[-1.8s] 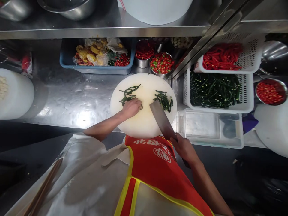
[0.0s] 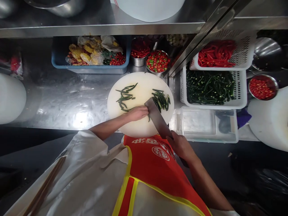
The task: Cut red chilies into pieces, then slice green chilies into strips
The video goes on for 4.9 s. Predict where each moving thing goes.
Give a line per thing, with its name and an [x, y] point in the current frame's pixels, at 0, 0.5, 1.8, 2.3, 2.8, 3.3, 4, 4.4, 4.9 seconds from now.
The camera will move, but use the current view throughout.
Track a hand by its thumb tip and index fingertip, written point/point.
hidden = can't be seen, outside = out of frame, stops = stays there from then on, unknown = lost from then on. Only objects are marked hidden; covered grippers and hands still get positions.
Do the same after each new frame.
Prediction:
steel cleaver: [158, 119] [155, 117] [159, 122] [155, 114] [157, 119] [155, 125] [154, 128] [159, 117] [157, 119]
green chili: [126, 110] [126, 110] [126, 110] [130, 111] [142, 117] [141, 118] hidden hidden hidden
green chili: hidden hidden hidden hidden hidden hidden [127, 99] [136, 104] [142, 116]
left hand: [148, 115]/[148, 117] [147, 116]/[147, 117] [148, 117]/[148, 118] [138, 113]/[140, 113] [142, 118]/[142, 119] [142, 120]/[143, 121] [127, 100]/[128, 101] [133, 105]/[134, 106] [141, 117]/[143, 117]
right hand: [168, 137]/[169, 138] [163, 132]/[164, 133] [171, 140]/[172, 142] [164, 130]/[165, 132] [166, 135]/[168, 137] [169, 140]/[171, 142] [167, 141]/[170, 144] [167, 132]/[168, 135] [167, 136]/[169, 139]

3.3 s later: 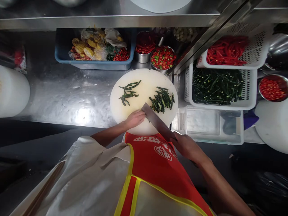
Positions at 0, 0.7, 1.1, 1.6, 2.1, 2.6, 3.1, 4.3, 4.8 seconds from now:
steel cleaver: [158, 123] [156, 126] [162, 116] [160, 117] [159, 121] [156, 116] [159, 118] [157, 118] [158, 122]
green chili: hidden [130, 96] [139, 102] [145, 113] [147, 113] hidden hidden hidden hidden
green chili: hidden hidden hidden hidden hidden [140, 108] [143, 112] [147, 114] [146, 117]
left hand: [145, 118]/[146, 119] [131, 97]/[131, 98] [136, 102]/[137, 103] [144, 115]/[146, 115] [145, 114]/[146, 115] [138, 110]/[140, 110] [140, 111]/[141, 110] [144, 115]/[143, 117] [143, 116]/[144, 117]
right hand: [172, 139]/[173, 141] [170, 140]/[172, 143] [170, 131]/[171, 134] [170, 135]/[172, 138] [171, 138]/[172, 141] [166, 133]/[168, 136] [168, 134]/[170, 137] [169, 134]/[170, 137] [174, 136]/[176, 138]

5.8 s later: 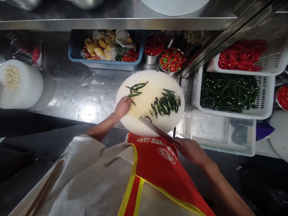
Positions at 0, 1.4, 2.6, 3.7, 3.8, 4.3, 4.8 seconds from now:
steel cleaver: [158, 130] [160, 124] [152, 115] [161, 118] [160, 118] [155, 115] [159, 123]
green chili: [135, 95] [136, 101] [145, 114] hidden hidden hidden hidden
green chili: [137, 92] [137, 92] [137, 92] [146, 112] [148, 114] [148, 113] hidden
left hand: [130, 102]/[133, 101] [135, 101]/[137, 102] [146, 117]/[147, 118] [146, 112]/[146, 113] [148, 114]/[148, 115] [148, 115]/[149, 116] [132, 91]/[135, 90]
right hand: [174, 142]/[177, 146] [172, 139]/[174, 143] [162, 127]/[164, 129] [170, 134]/[172, 138] [170, 134]/[172, 138] [165, 130]/[167, 132] [170, 138]/[172, 142]

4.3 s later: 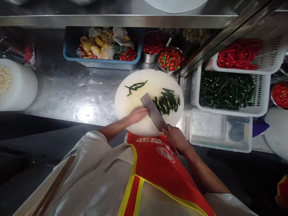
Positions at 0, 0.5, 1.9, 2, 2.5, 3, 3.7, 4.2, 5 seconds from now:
steel cleaver: [155, 114] [158, 123] [160, 113] [164, 116] [163, 120] [157, 118] [152, 109] [154, 126] [161, 120]
slender green chili: [142, 85] [142, 85] [142, 85] [142, 85] [141, 104] [147, 114] [146, 112] hidden hidden
long curved green chili: hidden hidden [132, 87] [132, 87] [132, 87] [132, 87] [132, 87] [134, 88] [146, 111]
left hand: [148, 115]/[149, 116] [131, 90]/[134, 90] [147, 107]/[147, 108] [141, 93]/[144, 94] [141, 109]/[143, 106] [146, 114]/[147, 115] [146, 115]/[146, 117] [132, 89]/[133, 90] [148, 116]/[148, 116]
right hand: [165, 129]/[167, 131] [170, 137]/[172, 141] [168, 129]/[169, 131] [172, 133]/[173, 136] [171, 136]/[173, 140] [168, 134]/[170, 137] [161, 125]/[163, 127] [168, 139]/[169, 142] [170, 136]/[171, 140]

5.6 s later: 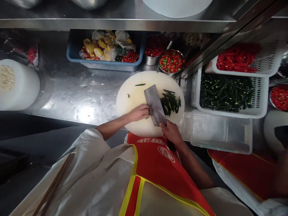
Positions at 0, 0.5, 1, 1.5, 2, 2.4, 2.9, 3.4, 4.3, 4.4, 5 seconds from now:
steel cleaver: [156, 108] [157, 123] [160, 120] [154, 111] [156, 125] [184, 124] [176, 119] [181, 123] [162, 136] [169, 140] [186, 147]
pile of sliced green chili strips: [171, 103] [171, 103] [171, 103] [171, 103] [171, 103] [167, 107] [174, 104] [175, 104] [179, 119] [193, 125] [223, 127]
short green chili: [140, 85] [140, 85] [147, 109] [148, 110] hidden hidden hidden hidden hidden hidden hidden
left hand: [150, 115]/[149, 115] [140, 87]/[143, 86] [147, 114]/[149, 114] [148, 114]/[149, 115] [130, 97]/[132, 96] [145, 101]/[146, 99] [165, 104]/[161, 97] [168, 109]/[163, 98] [172, 119]/[172, 113] [184, 125]/[185, 119] [219, 144]/[219, 140]
right hand: [161, 123]/[162, 126] [167, 138]/[168, 142] [169, 136]/[170, 140] [161, 126]/[162, 129] [167, 140]/[168, 145] [183, 139]/[181, 143] [177, 138]/[175, 131] [179, 137]/[179, 142] [158, 150]/[158, 149] [163, 155]/[163, 154] unknown

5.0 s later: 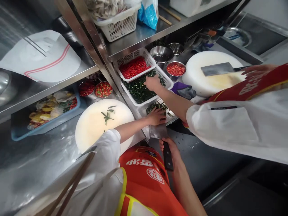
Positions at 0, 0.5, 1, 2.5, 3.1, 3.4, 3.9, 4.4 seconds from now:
steel cleaver: [143, 141] [155, 137] [124, 134] [171, 112] [170, 114] [170, 115] [169, 119] [154, 123]
handful of whole green chilies: hidden hidden hidden [146, 94] [146, 96] [146, 93] [148, 85] [117, 101]
left hand: [166, 120]/[166, 117] [119, 108]/[117, 105] [115, 129]/[113, 125] [148, 99]/[150, 89] [148, 98]/[149, 92] [147, 95]/[149, 90] [150, 87]/[152, 77] [114, 107]/[119, 96]

